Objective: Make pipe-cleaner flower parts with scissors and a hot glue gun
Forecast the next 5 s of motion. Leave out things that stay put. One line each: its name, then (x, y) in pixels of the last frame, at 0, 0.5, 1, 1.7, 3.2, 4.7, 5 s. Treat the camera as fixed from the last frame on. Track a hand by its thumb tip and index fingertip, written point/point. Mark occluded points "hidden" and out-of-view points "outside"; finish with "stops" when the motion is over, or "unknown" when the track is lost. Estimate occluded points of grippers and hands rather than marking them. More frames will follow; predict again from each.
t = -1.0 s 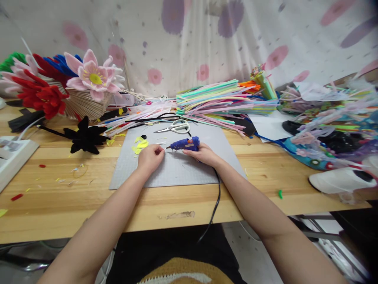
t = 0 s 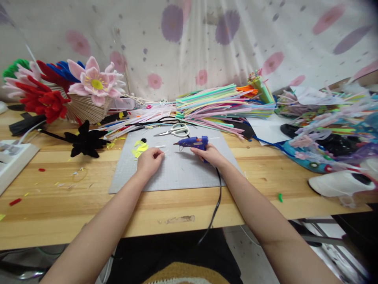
blue hot glue gun: (196, 143) (189, 148) (189, 148) (215, 135) (215, 139) stops
small white strip: (164, 153) (163, 152) (164, 152) (162, 150) (127, 137) (166, 159) (166, 159)
small yellow petal piece: (137, 153) (137, 153) (137, 153) (137, 153) (135, 153) (170, 157) (170, 157)
left hand: (162, 154)/(163, 155) (163, 154)/(164, 156) (163, 154)/(164, 155) (162, 151)/(162, 152) (128, 135)/(127, 137) (167, 161)/(166, 161) (167, 161)/(165, 161)
right hand: (191, 149)/(194, 154) (184, 155)/(185, 156) (184, 155)/(185, 156) (207, 138)/(210, 145) (141, 153)/(132, 148) (172, 157)/(171, 148) (173, 157)/(172, 147)

